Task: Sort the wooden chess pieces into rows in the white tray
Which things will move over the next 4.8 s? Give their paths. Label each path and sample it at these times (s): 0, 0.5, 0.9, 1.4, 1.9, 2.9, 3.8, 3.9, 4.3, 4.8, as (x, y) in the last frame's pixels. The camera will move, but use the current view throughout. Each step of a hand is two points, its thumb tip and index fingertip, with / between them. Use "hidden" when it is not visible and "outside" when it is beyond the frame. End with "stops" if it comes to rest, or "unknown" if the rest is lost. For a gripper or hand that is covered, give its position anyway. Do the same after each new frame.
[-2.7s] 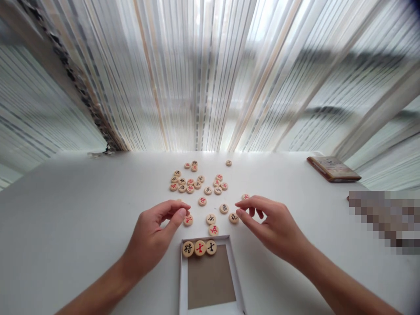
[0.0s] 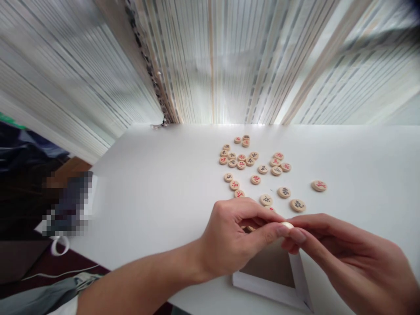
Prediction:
round wooden chess piece with black 士: (287, 227) (290, 230) (294, 226) (296, 226) (294, 224) (298, 228) (306, 232) (305, 231) (302, 230) (301, 229)
left hand: (301, 231)/(294, 226) (306, 241)/(304, 235) (293, 226)/(302, 221) (295, 227)/(304, 225) (299, 230)/(309, 214) (298, 230)/(306, 215) (317, 255)/(316, 220) (315, 254)/(318, 219) (302, 237)/(316, 219) (294, 228)/(309, 214)
right hand: (288, 237)/(284, 226) (288, 241)/(288, 232) (293, 227)/(287, 228) (286, 232)/(286, 228) (290, 223)/(280, 215) (289, 227)/(288, 235) (299, 259)/(294, 238) (301, 261)/(295, 237) (296, 253)/(294, 236) (295, 235)/(289, 232)

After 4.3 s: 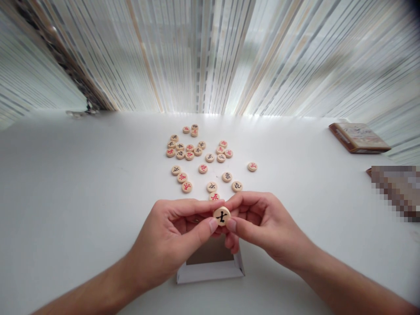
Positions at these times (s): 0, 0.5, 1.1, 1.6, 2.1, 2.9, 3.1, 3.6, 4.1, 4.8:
round wooden chess piece with black 士: (222, 216) (222, 215) (222, 207) (221, 207) (220, 205) (220, 207) (220, 207) (218, 212) (218, 214) (220, 224)
left hand: (227, 221)/(237, 201) (222, 214)/(233, 198) (217, 212)/(223, 203) (217, 210)/(220, 197) (220, 213)/(220, 196) (221, 216)/(220, 200) (219, 215)/(221, 203) (221, 220)/(226, 213) (224, 224)/(221, 211) (229, 232)/(231, 217)
right hand: (218, 240)/(222, 222) (219, 222)/(219, 219) (226, 213)/(219, 199) (224, 215)/(220, 198) (222, 214)/(216, 194) (219, 221)/(220, 203) (220, 222)/(221, 204) (216, 231)/(210, 204) (221, 219)/(213, 211) (218, 228)/(214, 223)

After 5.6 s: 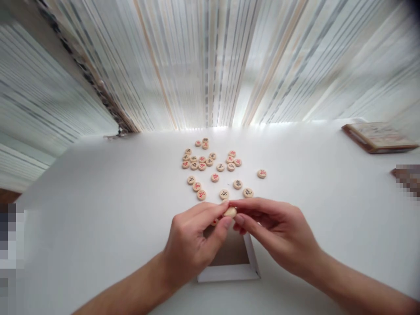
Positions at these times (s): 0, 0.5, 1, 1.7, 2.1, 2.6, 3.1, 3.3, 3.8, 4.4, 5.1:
round wooden chess piece with black 士: (230, 214) (239, 221) (231, 222) stops
round wooden chess piece with red 相: (232, 154) (232, 154) (232, 154) (232, 154) (232, 154) (232, 154) (232, 154) (232, 154) (235, 158) (252, 158) (258, 146)
left hand: (231, 223)/(240, 211) (238, 219)/(243, 224) (215, 198)/(219, 205) (215, 198)/(220, 205) (206, 191)/(210, 195) (205, 162)/(207, 163) (196, 167)/(200, 167) (196, 167)/(201, 168) (193, 165)/(197, 167) stops
right hand: (241, 223)/(232, 211) (240, 225)/(235, 211) (236, 228)/(230, 222) (237, 227)/(232, 223) (243, 210)/(240, 209) (253, 161)/(248, 164) (242, 155)/(232, 146) (248, 153)/(236, 148) (241, 163)/(230, 162) (253, 159)/(249, 160) (255, 149)/(258, 147)

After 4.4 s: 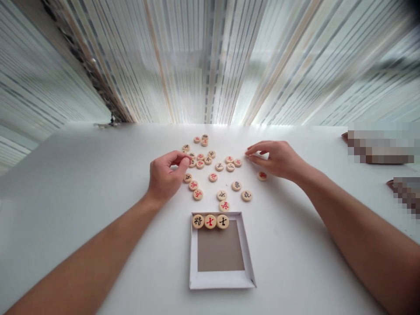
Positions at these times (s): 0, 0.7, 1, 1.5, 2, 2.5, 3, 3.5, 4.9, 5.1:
round wooden chess piece with red 相: (249, 156) (256, 144) (245, 155) (248, 216) (250, 228) (243, 230) (242, 222) (245, 224) (251, 229) (251, 229)
left hand: (188, 160)/(192, 161) (187, 160)/(191, 161) (187, 160)/(191, 162) (247, 209)/(246, 212) (241, 227)/(249, 227) (245, 230)/(251, 235) (244, 231)/(247, 213) (249, 238)/(246, 210) (245, 235)/(258, 216) (247, 238)/(259, 215)
right hand: (250, 157)/(245, 158) (253, 147)/(256, 145) (240, 159)/(239, 153) (243, 237)/(242, 206) (247, 237)/(248, 226) (244, 236)/(248, 234) (245, 224)/(237, 207) (242, 253)/(240, 219) (233, 248)/(241, 235) (235, 241)/(242, 237)

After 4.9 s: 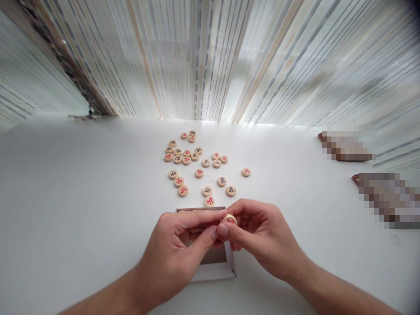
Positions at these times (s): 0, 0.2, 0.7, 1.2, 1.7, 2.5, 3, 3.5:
round wooden chess piece with red 相: (229, 222) (229, 221) (223, 220) (220, 213) (221, 213) (224, 222) (223, 226) (226, 227)
left hand: (225, 229)/(237, 210) (226, 231)/(239, 209) (222, 227)/(227, 214) (219, 218)/(222, 205) (222, 223)/(224, 202) (226, 233)/(230, 212) (224, 234)/(233, 223) (223, 232)/(231, 219)
right hand: (213, 241)/(221, 228) (214, 234)/(222, 231) (223, 229)/(213, 226) (225, 222)/(217, 208) (221, 226)/(215, 202) (222, 214)/(227, 242) (213, 236)/(227, 243) (218, 247)/(225, 241)

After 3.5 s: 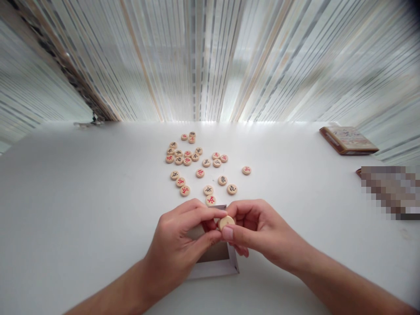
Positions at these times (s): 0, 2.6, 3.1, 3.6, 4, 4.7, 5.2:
left hand: (224, 230)/(231, 217) (228, 233)/(228, 214) (231, 240)/(232, 212) (238, 251)/(233, 217) (223, 227)/(229, 212) (212, 217)/(224, 217) (215, 217)/(224, 213)

